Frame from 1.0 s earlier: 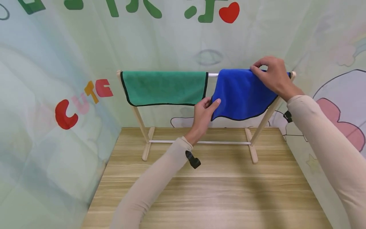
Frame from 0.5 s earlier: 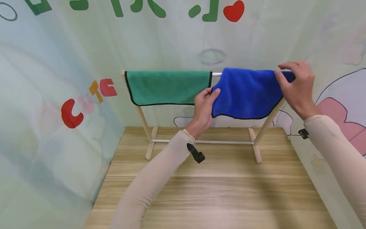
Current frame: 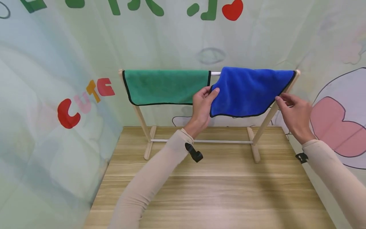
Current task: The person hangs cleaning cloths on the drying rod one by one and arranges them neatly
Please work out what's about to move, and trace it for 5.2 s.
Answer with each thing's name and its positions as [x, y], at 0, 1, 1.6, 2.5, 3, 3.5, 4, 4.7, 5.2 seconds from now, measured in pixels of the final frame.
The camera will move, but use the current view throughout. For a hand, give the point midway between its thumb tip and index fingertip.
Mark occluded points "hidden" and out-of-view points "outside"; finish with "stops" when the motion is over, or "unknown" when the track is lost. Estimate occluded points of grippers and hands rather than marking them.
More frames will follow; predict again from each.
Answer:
blue cleaning cloth: [250, 92] [249, 93] [255, 94] [254, 82] [253, 89] [252, 89] [255, 88] [254, 81] [252, 90]
left hand: [212, 89] [207, 92] [212, 95] [205, 65] [208, 74] [206, 82] [207, 77] [205, 66] [205, 78]
right hand: [269, 96] [273, 94] [277, 90] [287, 60] [286, 69] [280, 86] [289, 74] [292, 65] [287, 76]

